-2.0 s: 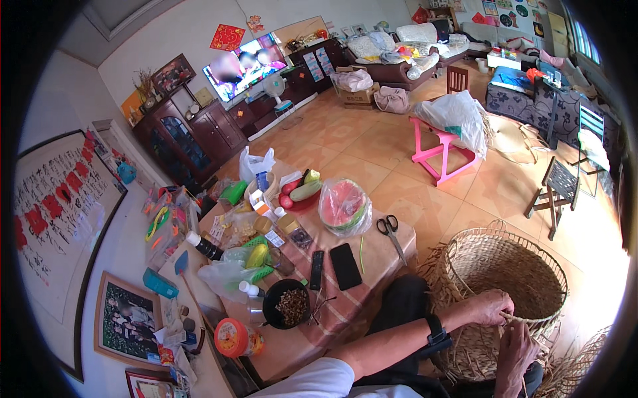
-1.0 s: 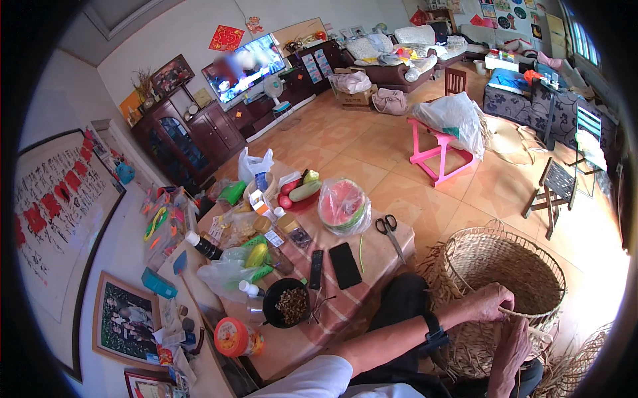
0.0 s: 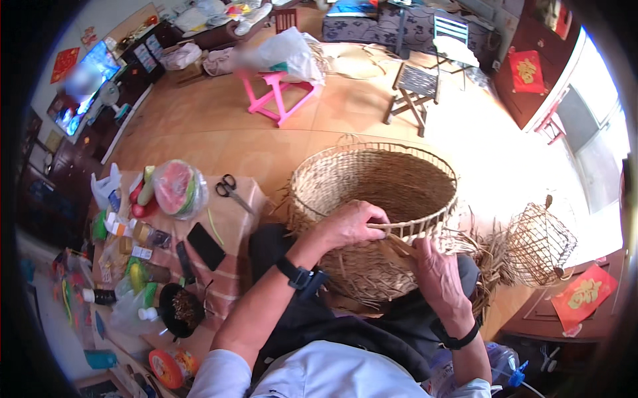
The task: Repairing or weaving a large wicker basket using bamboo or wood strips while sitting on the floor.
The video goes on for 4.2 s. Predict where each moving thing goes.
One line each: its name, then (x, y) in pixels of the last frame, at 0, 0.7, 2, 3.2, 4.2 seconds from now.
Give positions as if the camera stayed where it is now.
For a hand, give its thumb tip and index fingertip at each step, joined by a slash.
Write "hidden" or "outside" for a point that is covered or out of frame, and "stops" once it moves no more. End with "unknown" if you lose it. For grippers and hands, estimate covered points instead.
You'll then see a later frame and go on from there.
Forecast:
flat tan weaving strip: (401, 245) (415, 243) (417, 231) (418, 232) (406, 232)
left hand: (381, 237)/(384, 227) (381, 240)/(389, 231) (406, 235)/(402, 229) (404, 229)/(400, 230) (402, 219)/(390, 219)
right hand: (415, 258)/(418, 248) (397, 265)/(406, 250) (415, 236)/(422, 237) (415, 234)/(422, 231) (414, 243)/(428, 250)

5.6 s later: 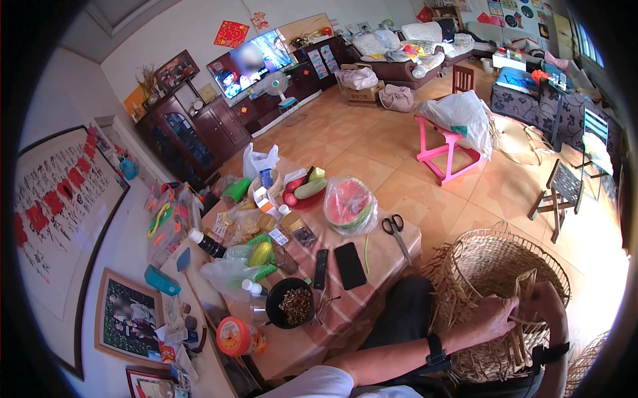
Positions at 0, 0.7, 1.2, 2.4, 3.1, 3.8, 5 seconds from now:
flat tan weaving strip: (524, 289) (548, 288) (550, 290) (547, 308) (535, 303) (532, 295) (521, 330)
left hand: (510, 322)/(510, 310) (509, 325)/(511, 312) (513, 325)/(513, 315) (515, 331)/(516, 325) stops
right hand: (523, 308)/(526, 305) (561, 251)/(559, 259) (591, 255)/(592, 246) (519, 341)/(526, 332) (515, 340)/(523, 331) (516, 338)/(523, 337) (514, 356)/(514, 348)

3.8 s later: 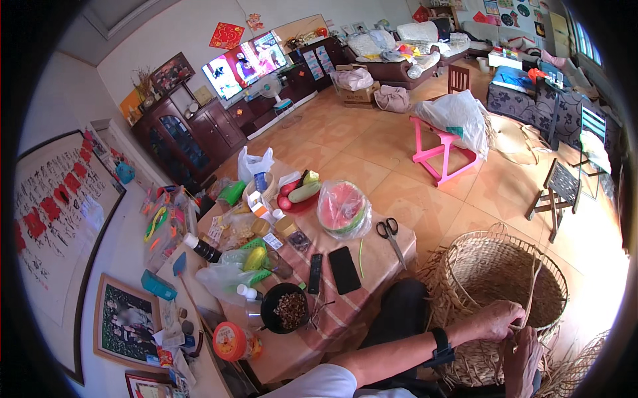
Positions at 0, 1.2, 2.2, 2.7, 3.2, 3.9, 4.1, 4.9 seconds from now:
large woven wicker basket: (500, 301) (503, 304) (506, 307) (501, 304) (504, 306) (507, 317) (491, 306) (499, 310)
flat tan weaving strip: (529, 298) (518, 334) (532, 360) (532, 354) (531, 356) (532, 363) (519, 343) (531, 338)
left hand: (507, 336)/(514, 323) (507, 332)/(513, 323) (507, 335)/(511, 326) (505, 336)/(510, 325) (507, 335)/(511, 324) (517, 339)/(514, 333) (515, 319)/(502, 323) (516, 330)/(515, 325)
right hand: (513, 342)/(520, 340) (510, 361)/(510, 353) unknown

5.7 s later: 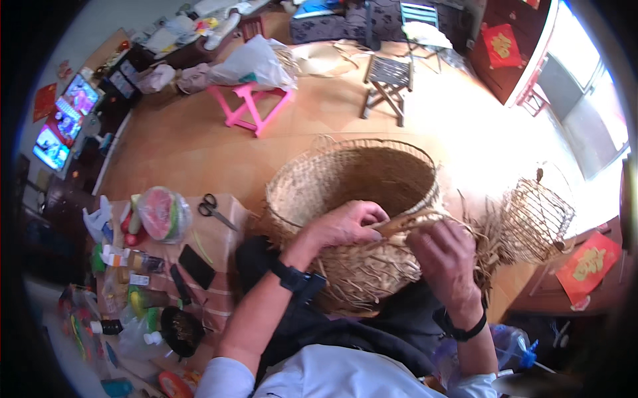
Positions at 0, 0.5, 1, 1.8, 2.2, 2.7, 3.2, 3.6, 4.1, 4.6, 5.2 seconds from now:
large woven wicker basket: (354, 219) (359, 214) (361, 215) (362, 214) (364, 214) (362, 212) (361, 213) (362, 213) (368, 213) (358, 216) (362, 214)
flat tan weaving strip: (409, 222) (411, 224) (404, 224) (406, 225) (412, 226) (399, 224) (401, 227) (399, 222) (403, 225) (386, 206) (394, 201)
left hand: (383, 241)/(390, 226) (390, 240)/(395, 223) (392, 240)/(396, 220) (401, 231)/(392, 223) (400, 227)/(396, 227) (395, 222)/(391, 230) (396, 224)/(395, 225) (395, 223)/(393, 225) (400, 219)/(397, 220) (360, 180)/(351, 180) (396, 233)/(385, 225)
right hand: (421, 250)/(417, 235) (399, 260)/(391, 244) (409, 234)/(408, 225) (406, 232)/(413, 230) (410, 240)/(412, 231) (404, 233)/(405, 227) (412, 242)/(411, 231) (405, 231)/(407, 228) (411, 237)/(414, 232) (418, 222)/(420, 211) (418, 217)/(425, 214)

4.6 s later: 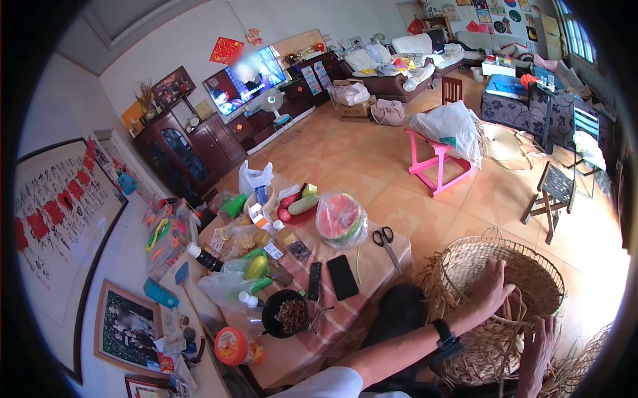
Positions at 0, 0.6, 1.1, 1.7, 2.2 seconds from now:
flat tan weaving strip: (518, 306) (523, 306) (515, 307) (515, 308) (530, 296)
left hand: (510, 277)/(504, 274) (511, 332)/(508, 322) (500, 321)/(498, 310) stops
right hand: (532, 329)/(538, 321) (529, 327)/(535, 326) (522, 317)/(529, 315) (514, 312)/(518, 293) (551, 269)/(553, 282)

